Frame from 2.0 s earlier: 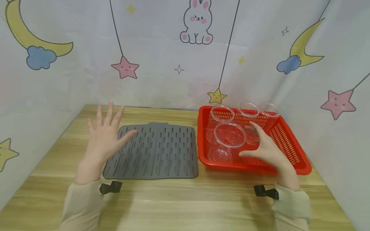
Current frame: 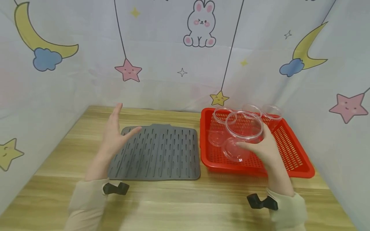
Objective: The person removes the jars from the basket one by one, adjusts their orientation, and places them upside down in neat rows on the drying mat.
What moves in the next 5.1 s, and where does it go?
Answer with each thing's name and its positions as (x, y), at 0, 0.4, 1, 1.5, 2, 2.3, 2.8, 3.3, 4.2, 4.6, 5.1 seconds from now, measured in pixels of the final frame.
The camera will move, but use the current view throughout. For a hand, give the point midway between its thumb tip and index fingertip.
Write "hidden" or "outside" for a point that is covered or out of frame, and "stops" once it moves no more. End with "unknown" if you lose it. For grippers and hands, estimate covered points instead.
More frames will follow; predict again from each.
wide clear plastic jar: (240, 137) (236, 126) (219, 125) (209, 128) (203, 129) (201, 130) (189, 126) (186, 119) (187, 118) (177, 119) (158, 117)
right hand: (241, 127) (234, 120) (199, 122) (188, 127) (181, 132) (179, 133) (191, 123) (210, 115) (204, 117) (196, 115) (169, 111)

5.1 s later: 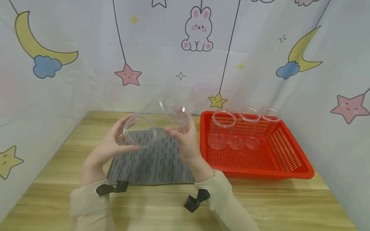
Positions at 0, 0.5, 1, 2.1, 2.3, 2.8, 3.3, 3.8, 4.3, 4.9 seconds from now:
wide clear plastic jar: (157, 121) (141, 120) (137, 122) (133, 129) stops
left hand: (135, 130) (122, 131) (116, 134) (118, 142) stops
right hand: (169, 115) (147, 114) (139, 116) (134, 120) (131, 120) (136, 118) (170, 110) (247, 91) (278, 105) (265, 118)

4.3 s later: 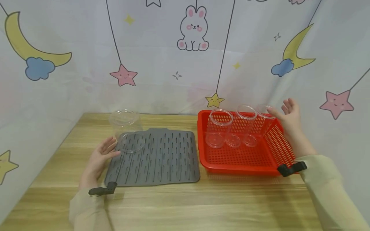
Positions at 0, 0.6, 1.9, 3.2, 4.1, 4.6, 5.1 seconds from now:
tall slim clear plastic jar: (258, 126) (258, 126) (266, 123) (253, 97) (209, 121) (197, 128) (197, 131)
left hand: (114, 143) (114, 143) (112, 142) (120, 117) (163, 123) (167, 124) (168, 127)
right hand: (274, 103) (261, 116) (264, 113) (248, 92) (190, 116) (175, 128) (175, 131)

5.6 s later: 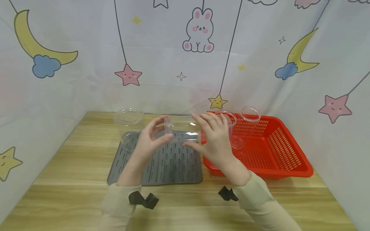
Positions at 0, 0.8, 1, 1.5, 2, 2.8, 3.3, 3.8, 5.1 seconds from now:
tall slim clear plastic jar: (197, 129) (188, 121) (187, 120) (188, 119) (187, 118) (182, 109) (174, 110) (163, 117) (159, 125)
left hand: (167, 126) (157, 121) (156, 120) (157, 121) (155, 121) (123, 114) (109, 124) (111, 135) (116, 142)
right hand: (185, 129) (216, 113) (213, 114) (205, 115) (204, 109) (193, 99) (181, 101) (166, 106) (157, 114)

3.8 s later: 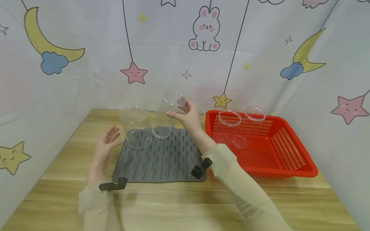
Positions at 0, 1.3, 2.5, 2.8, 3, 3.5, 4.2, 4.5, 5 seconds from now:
tall slim clear plastic jar: (168, 116) (164, 123) stops
tall slim clear plastic jar: (248, 127) (248, 127) (248, 127) (248, 127) (248, 127) (248, 127) (248, 127) (249, 127) (255, 123)
left hand: (117, 132) (122, 139) (121, 139) (122, 139) (122, 139) (122, 138) (122, 139) (119, 137) (102, 126)
right hand: (172, 104) (162, 112) (219, 101) (253, 101) (261, 104) (251, 117) (246, 119) (247, 118) (253, 113)

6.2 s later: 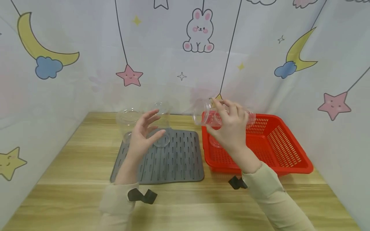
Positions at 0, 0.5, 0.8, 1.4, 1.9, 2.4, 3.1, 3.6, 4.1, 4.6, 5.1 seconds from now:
tall slim clear plastic jar: (224, 116) (212, 125) (206, 128) (202, 131) (195, 125) (191, 123) (191, 124) (192, 124) (195, 119) (190, 119) (186, 120)
left hand: (158, 121) (175, 126) (178, 128) (176, 130) (167, 127) (163, 125) (162, 125) (162, 128) (136, 124) (107, 122) (104, 133)
right hand: (206, 112) (190, 125) (184, 130) (182, 135) (217, 116) (221, 116) (211, 118) (211, 116) (206, 111) (194, 106) (188, 108)

